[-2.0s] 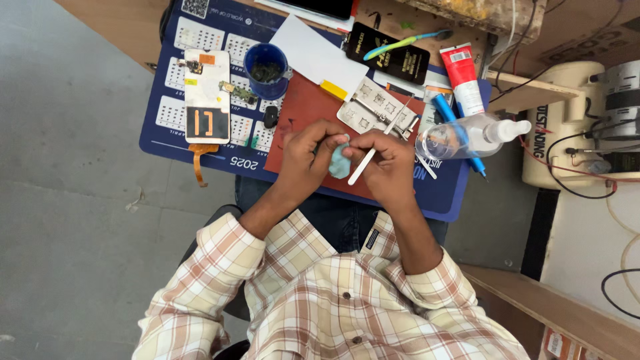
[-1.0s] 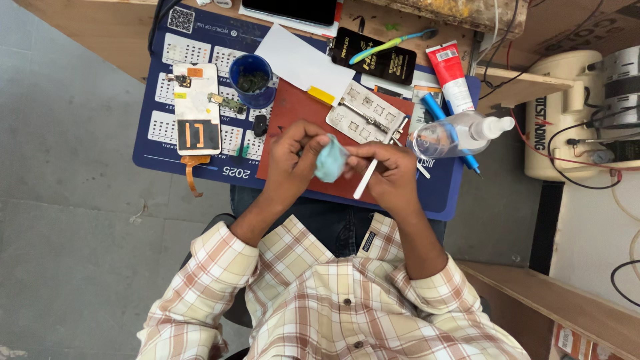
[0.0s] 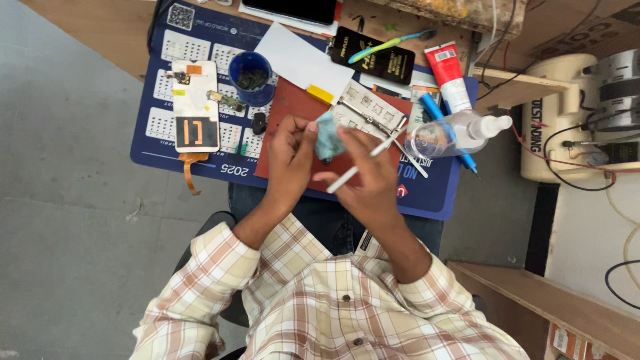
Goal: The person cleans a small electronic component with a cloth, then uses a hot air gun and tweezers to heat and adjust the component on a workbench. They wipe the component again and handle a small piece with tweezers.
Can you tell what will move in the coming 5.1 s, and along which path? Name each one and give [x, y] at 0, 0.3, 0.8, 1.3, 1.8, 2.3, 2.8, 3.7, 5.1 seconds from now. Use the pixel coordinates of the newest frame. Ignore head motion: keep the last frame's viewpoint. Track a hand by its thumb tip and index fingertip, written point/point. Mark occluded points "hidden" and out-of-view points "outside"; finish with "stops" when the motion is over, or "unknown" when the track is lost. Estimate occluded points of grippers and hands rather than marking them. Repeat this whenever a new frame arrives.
light blue cloth: [328, 137] [325, 143] [342, 142] [351, 146] [344, 149] [349, 155] [351, 156] [284, 108] [279, 118]
small blue circuit board: [327, 149] [327, 149] [327, 149] [327, 149] [327, 149] [327, 149] [327, 149] [327, 149] [313, 154]
metal tweezers: [366, 160] [355, 160] [381, 156] [380, 164] [375, 161] [386, 158] [384, 157] [405, 165] [365, 186]
left hand: [315, 126]/[316, 132] [322, 139]/[324, 143] [336, 158]/[336, 155] [338, 152]/[336, 150] [337, 151]/[335, 145] [341, 148]/[341, 144] [343, 154]/[347, 148] [272, 107]/[270, 105] [315, 173]/[312, 142]
right hand: [321, 179]/[345, 139] [342, 161]/[329, 144] [357, 166]/[353, 152] [350, 161]/[357, 158] [360, 171]/[349, 144] [363, 158]/[358, 150] [360, 162]/[365, 141] [396, 171]/[387, 136] [350, 181]/[348, 171]

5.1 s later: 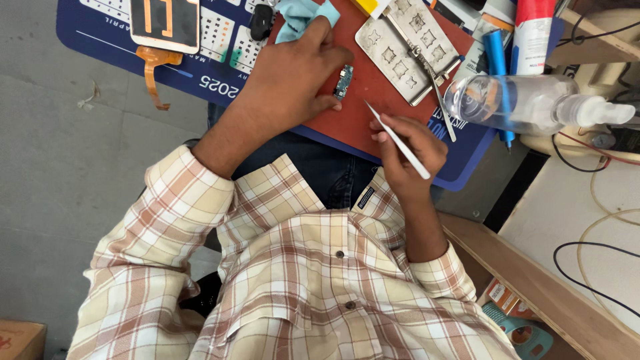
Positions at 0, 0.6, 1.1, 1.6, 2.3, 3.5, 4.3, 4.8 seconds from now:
light blue cloth: [303, 15] [303, 15] [324, 26] [304, 30] [320, 49] [300, 45] stops
metal tweezers: [399, 141] [386, 138] [395, 135] [419, 146] [424, 134] [446, 179] [297, 188] [390, 183]
black hot air gun: hidden hidden hidden hidden hidden hidden [269, 183] [271, 145]
left hand: [336, 107]/[344, 63] [341, 80]/[336, 43] [316, 44]/[310, 38] [284, 56]/[296, 41] [320, 23]/[332, 7] unknown
right hand: [381, 129]/[383, 116] [373, 131]/[376, 118] [385, 128]/[390, 111] [412, 136]/[418, 119] [413, 123]/[425, 111] [432, 174]/[427, 154] [279, 204]/[284, 204] [296, 185]/[378, 211]

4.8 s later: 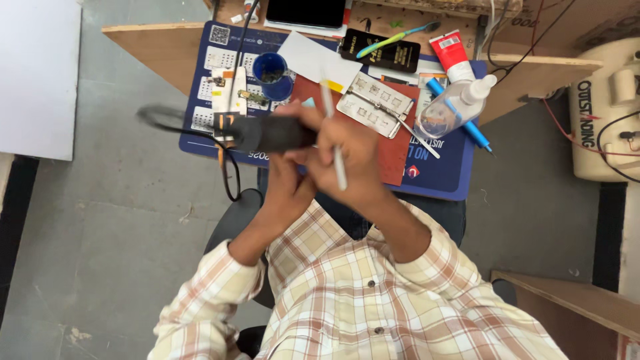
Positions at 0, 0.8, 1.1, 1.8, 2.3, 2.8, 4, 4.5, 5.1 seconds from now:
metal tweezers: [333, 135] [374, 181] [377, 182] [360, 176] [375, 174] [375, 174] [384, 170] [387, 169] [378, 174]
black hot air gun: [272, 134] [247, 127] [264, 136] [277, 134] [265, 129] [268, 129] [273, 129] [278, 132] [278, 132]
left hand: [318, 157]/[291, 114] [289, 136]/[272, 107] [305, 141]/[288, 114] [307, 141]/[294, 110] [301, 142]/[282, 107] [305, 139]/[286, 108] [308, 136]/[286, 108] stops
right hand: [285, 148]/[328, 150] [365, 178]/[367, 162] [368, 179]/[371, 164] [354, 176]/[354, 163] [368, 175]/[371, 163] [369, 173]/[371, 161] [382, 167]/[376, 152] [379, 160]/[380, 156] [371, 169]/[373, 161]

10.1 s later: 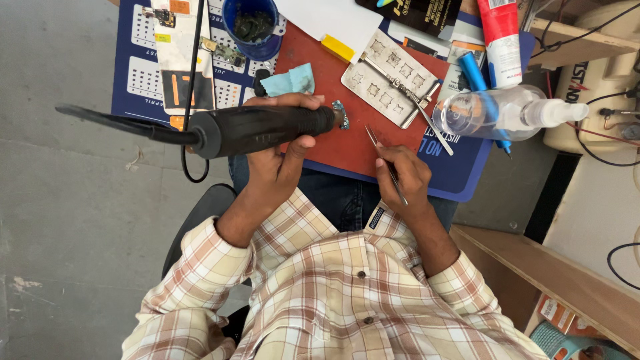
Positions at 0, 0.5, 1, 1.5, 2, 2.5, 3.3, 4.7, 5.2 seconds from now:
metal tweezers: [387, 166] [387, 166] [386, 166] [386, 166] [386, 166] [386, 167] [387, 165] [365, 157] [366, 157]
right hand: [380, 156]/[380, 150] [381, 155]/[380, 149] [380, 156]/[380, 150] [380, 157]/[380, 151] [380, 157]/[379, 150] [380, 157]/[379, 149] [380, 155]/[380, 147] [358, 152]/[358, 144] [360, 151]/[358, 142]

